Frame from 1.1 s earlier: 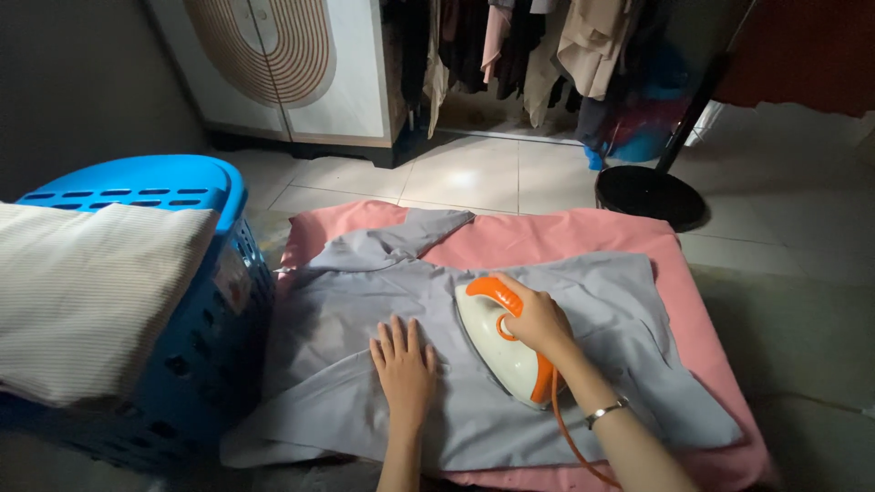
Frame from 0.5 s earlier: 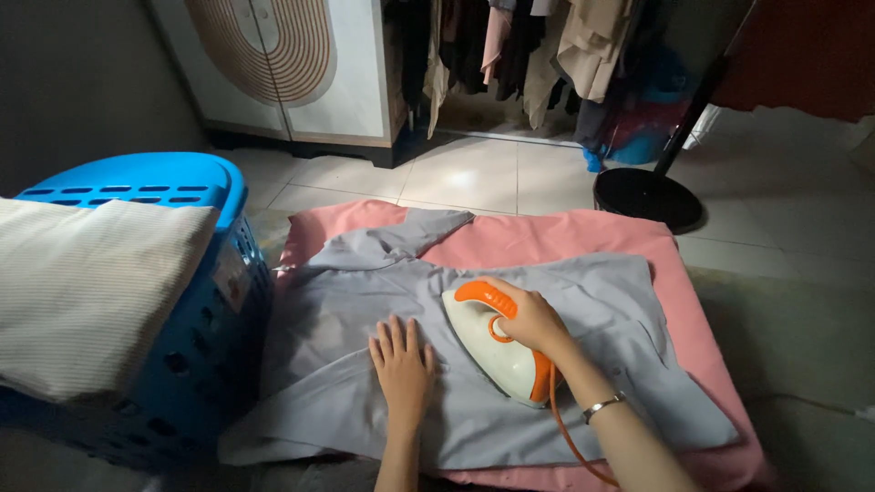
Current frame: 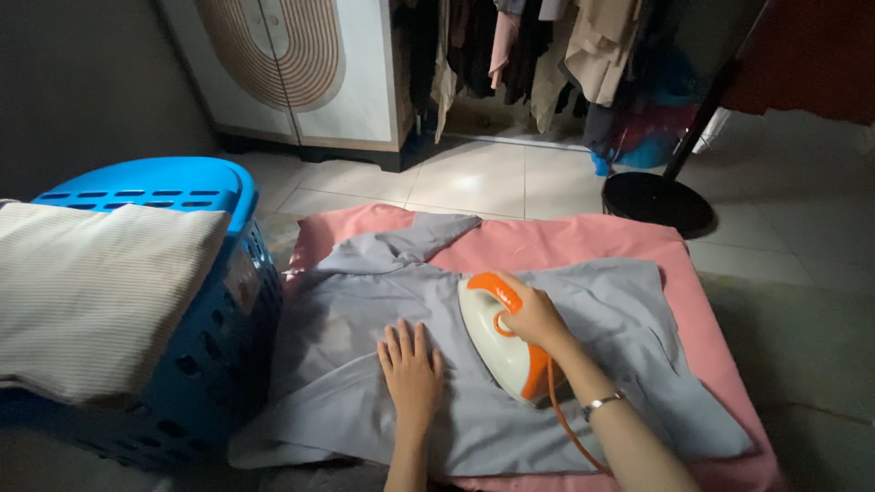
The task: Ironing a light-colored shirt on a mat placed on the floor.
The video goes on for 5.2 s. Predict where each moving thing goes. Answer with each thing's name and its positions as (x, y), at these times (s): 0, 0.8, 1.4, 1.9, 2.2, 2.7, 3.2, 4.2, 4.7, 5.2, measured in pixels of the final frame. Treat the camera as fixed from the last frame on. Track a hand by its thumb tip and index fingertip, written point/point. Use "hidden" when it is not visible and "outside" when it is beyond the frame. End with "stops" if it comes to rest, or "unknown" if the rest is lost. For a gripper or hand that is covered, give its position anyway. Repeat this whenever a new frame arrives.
white and orange iron: (506, 336) (455, 297) (568, 301) (467, 303) (476, 305) (565, 300) (470, 307) (531, 302) (476, 302) (593, 292)
right hand: (508, 315)/(496, 269) (462, 285)/(437, 246) (585, 284)/(562, 261) (470, 285)/(467, 265) (487, 283)/(477, 263) (572, 283)/(563, 260) (477, 287)/(474, 271) (536, 283)/(530, 262) (488, 281)/(478, 263) (605, 275)/(594, 250)

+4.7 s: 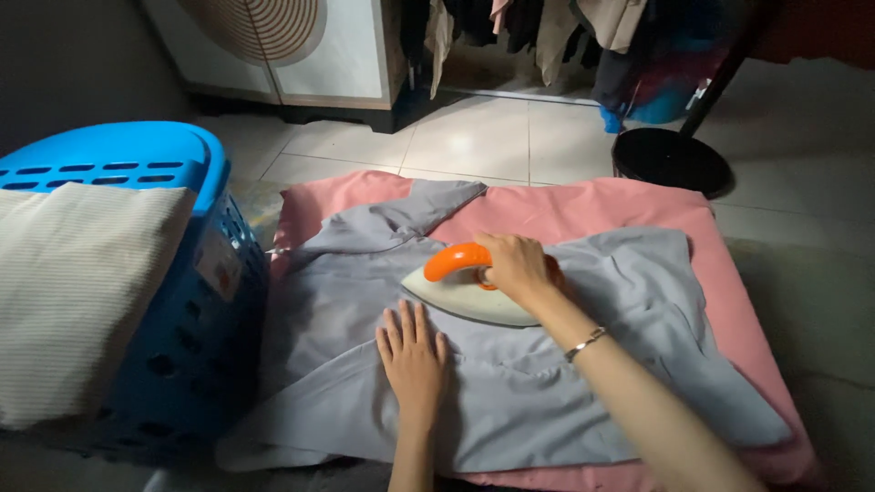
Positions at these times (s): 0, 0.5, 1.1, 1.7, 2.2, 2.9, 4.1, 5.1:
white and orange iron: (480, 286) (608, 271) (516, 285) (548, 281) (586, 280) (501, 287) (478, 282) (481, 281)
right hand: (492, 262)/(482, 243) (622, 253)/(609, 226) (519, 271)/(516, 247) (558, 263)/(548, 235) (598, 261)/(589, 231) (510, 267)/(507, 247) (491, 258)/(489, 242) (497, 248)/(495, 237)

